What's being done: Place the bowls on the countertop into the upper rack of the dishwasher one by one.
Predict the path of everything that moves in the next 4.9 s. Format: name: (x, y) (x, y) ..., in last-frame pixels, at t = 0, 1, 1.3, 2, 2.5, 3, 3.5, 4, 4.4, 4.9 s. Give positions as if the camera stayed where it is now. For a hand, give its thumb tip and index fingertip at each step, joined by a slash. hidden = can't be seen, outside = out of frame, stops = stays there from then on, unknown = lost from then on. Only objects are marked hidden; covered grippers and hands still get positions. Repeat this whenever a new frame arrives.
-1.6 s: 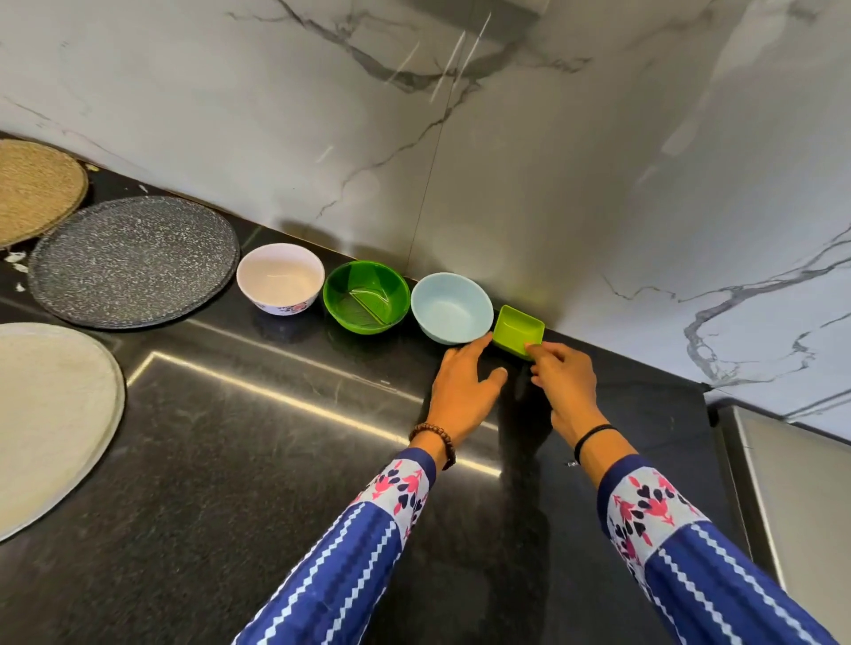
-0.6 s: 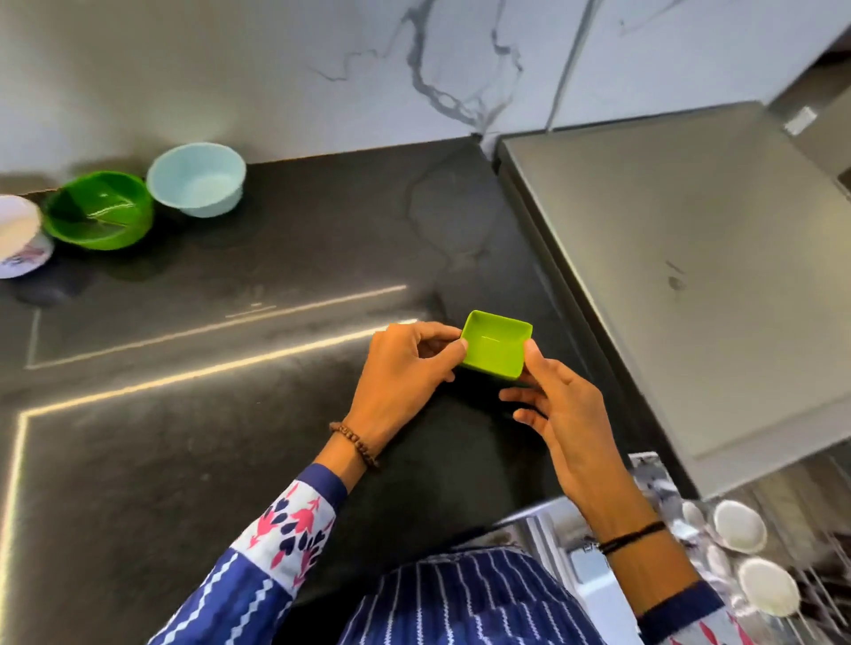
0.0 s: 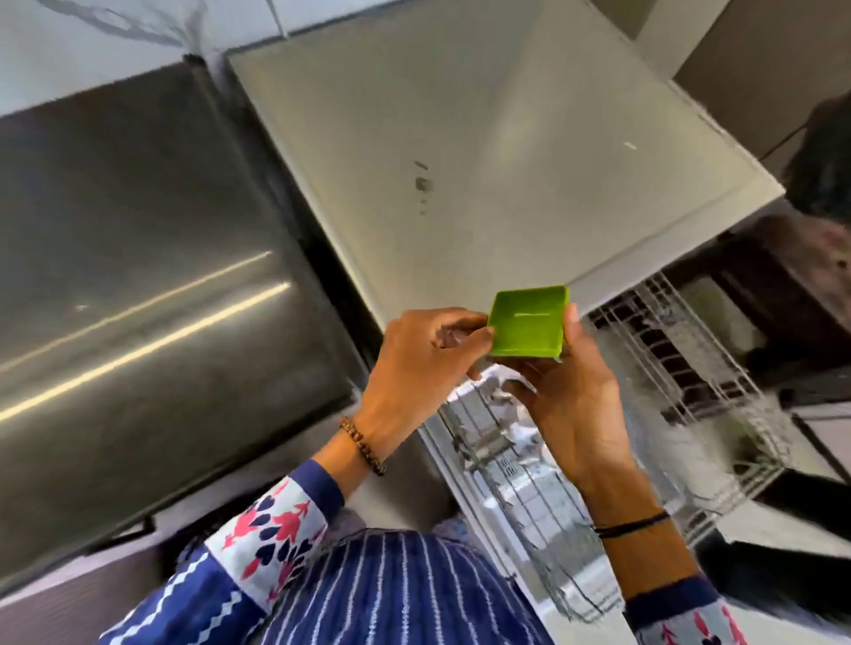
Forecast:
small lime-green square bowl: (528, 322) (617, 346) (603, 320) (595, 319) (597, 326) stops
left hand: (492, 331)/(499, 327) (588, 366)/(582, 352) (573, 355)/(568, 345) (568, 355)/(565, 349) (570, 362)/(567, 357) (582, 380)/(590, 371) (402, 331)/(411, 317) (12, 296)/(19, 285) outside outside
right hand: (569, 312)/(512, 320) (626, 338)/(616, 346) (589, 329)/(615, 314) (586, 332)/(609, 312) (589, 339)/(613, 321) (581, 360)/(585, 357) (428, 327)/(436, 316) (62, 277)/(70, 267) outside outside

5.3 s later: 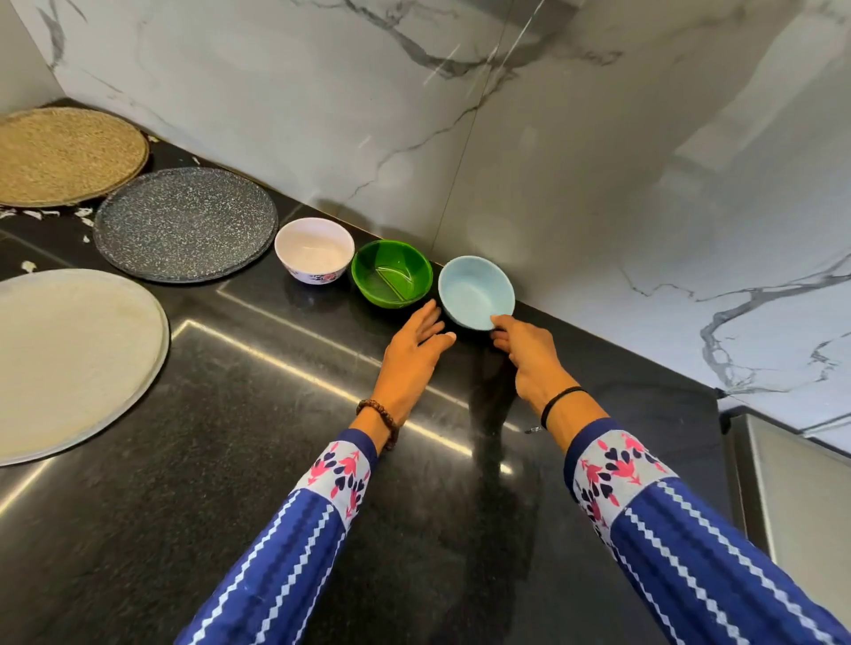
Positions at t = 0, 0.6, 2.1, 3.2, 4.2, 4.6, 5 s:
light blue round bowl: (476, 293) (538, 407) outside outside outside stops
left hand: (451, 338)/(434, 303) (504, 413)/(497, 394) outside outside outside outside outside
right hand: (490, 317)/(491, 325) (549, 447)/(550, 447) outside outside outside outside outside

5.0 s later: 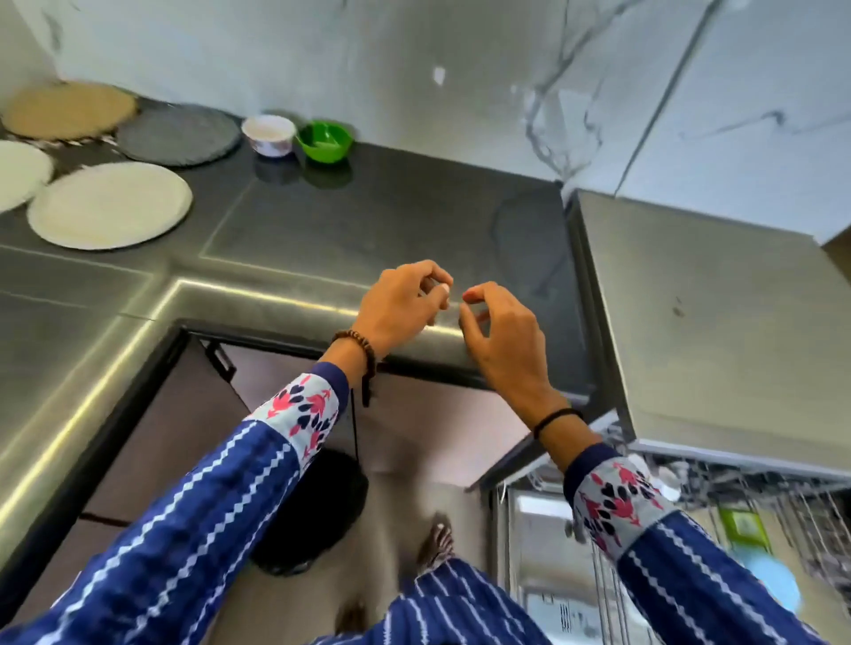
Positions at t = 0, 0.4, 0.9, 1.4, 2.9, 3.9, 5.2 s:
green round bowl: (324, 142) (324, 142) (324, 142) (324, 142) (493, 283) (707, 555) outside
left hand: (443, 286)/(450, 285) (394, 180)/(398, 179) (345, 160)/(345, 155) (310, 126)/(299, 149) (465, 273)/(473, 275) (687, 533)/(683, 523) (765, 619)/(755, 610)
right hand: (464, 305)/(467, 301) (419, 183)/(420, 181) (382, 153)/(383, 149) (346, 132)/(354, 143) (525, 258)/(498, 275) (759, 559)/(711, 539) outside

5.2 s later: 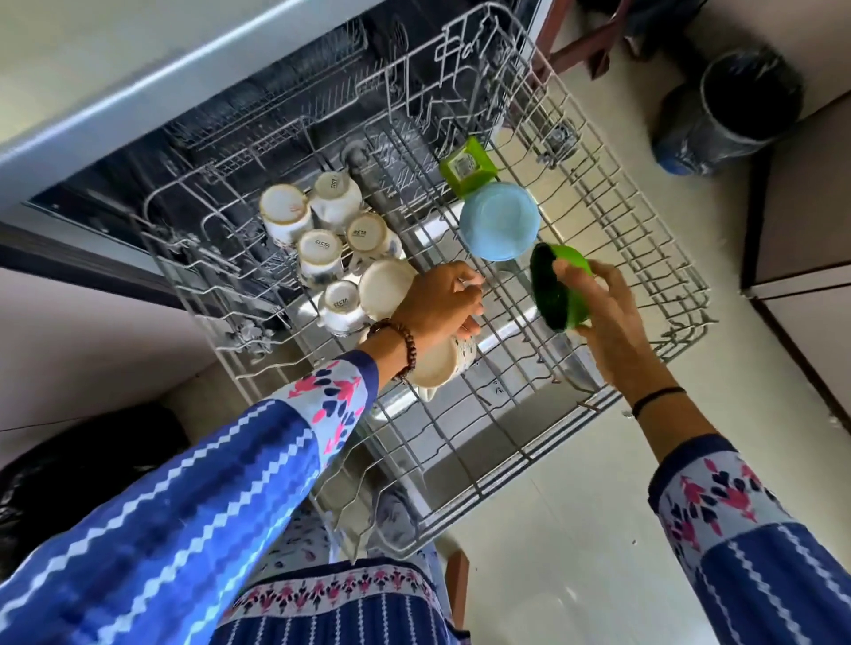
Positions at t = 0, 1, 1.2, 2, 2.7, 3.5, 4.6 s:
green round bowl: (560, 286) (549, 278) (539, 266) (543, 276) (528, 292) stops
left hand: (478, 289)/(476, 281) (526, 257)/(530, 263) (516, 278)/(520, 275) (504, 305)/(512, 290) (475, 300)/(495, 290) unknown
right hand: (563, 268)/(574, 265) (547, 272)/(558, 255) (537, 301)/(570, 254) (519, 319)/(561, 241) (491, 290)/(505, 274) outside unknown

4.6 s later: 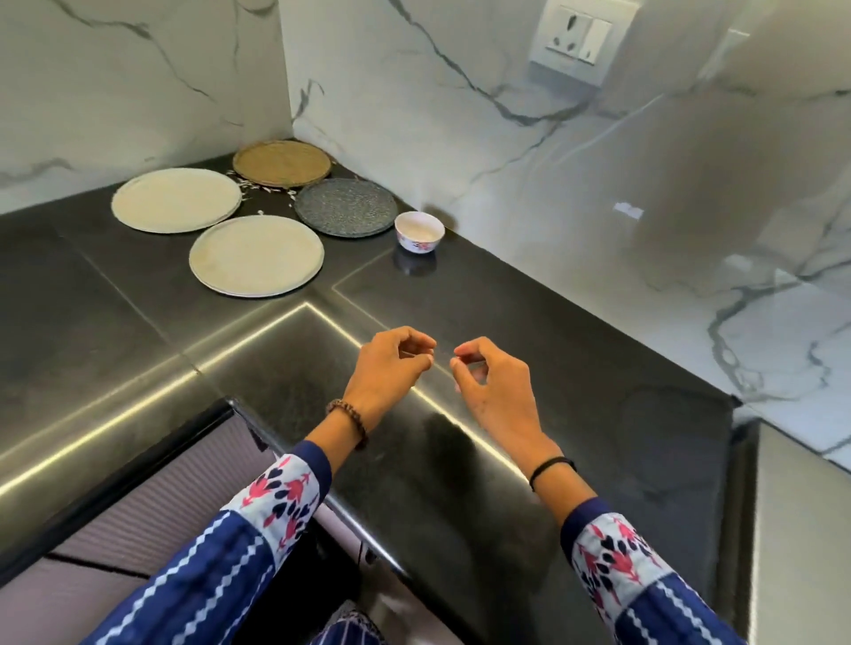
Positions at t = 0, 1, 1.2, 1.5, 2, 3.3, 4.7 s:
white floral bowl: (419, 231) (418, 227) (420, 233) (439, 280) (514, 408) outside outside
left hand: (430, 357)/(435, 346) (407, 226)/(401, 217) (407, 236)/(404, 225) (417, 280)/(423, 266) (485, 392)/(494, 377) outside outside
right hand: (454, 361)/(455, 356) (424, 236)/(433, 231) (433, 235)/(438, 234) (472, 284)/(466, 285) (559, 434)/(547, 427) outside outside

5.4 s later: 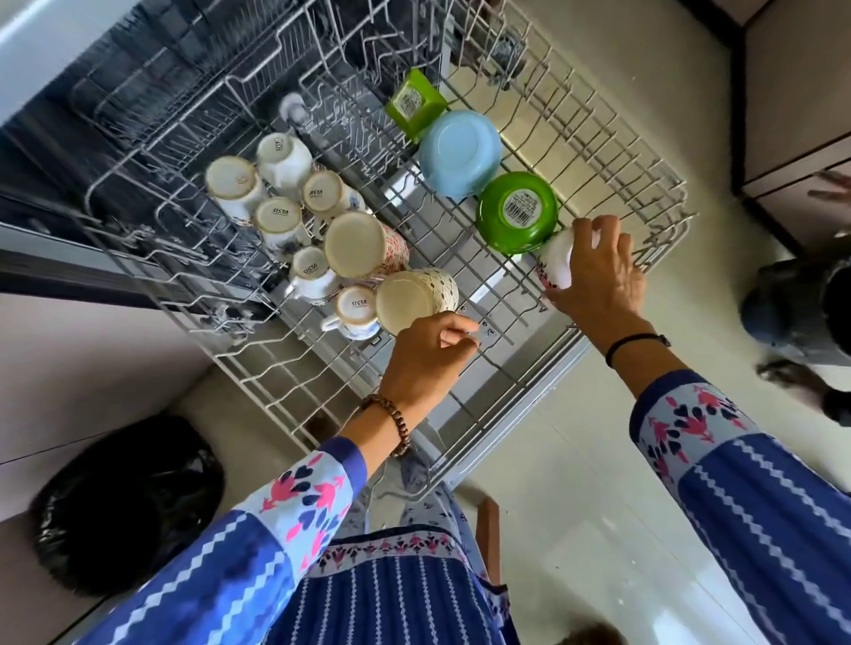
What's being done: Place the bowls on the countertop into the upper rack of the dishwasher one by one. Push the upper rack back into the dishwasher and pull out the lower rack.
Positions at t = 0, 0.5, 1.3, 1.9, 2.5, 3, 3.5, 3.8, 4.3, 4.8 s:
upper wire dishwasher rack: (399, 223) (399, 223) (399, 223) (385, 205) (329, 149) (272, 96) (272, 90) (271, 93) (265, 87) (239, 78)
left hand: (471, 338)/(477, 326) (487, 365)/(490, 355) (520, 410)/(520, 382) (500, 396)/(503, 367) (421, 311)/(427, 289) (337, 230)/(337, 211) (295, 193)/(301, 174) (266, 159)/(272, 145) (207, 108)/(217, 91) (280, 221)/(290, 216)
right hand: (549, 295)/(582, 230) (556, 296)/(589, 234) (596, 317)/(596, 316) (583, 299)/(580, 299) (507, 221)/(502, 230) (428, 157)/(423, 159) (386, 129)/(386, 133) (364, 109)/(356, 110) (319, 72)/(316, 62) (332, 166)/(326, 156)

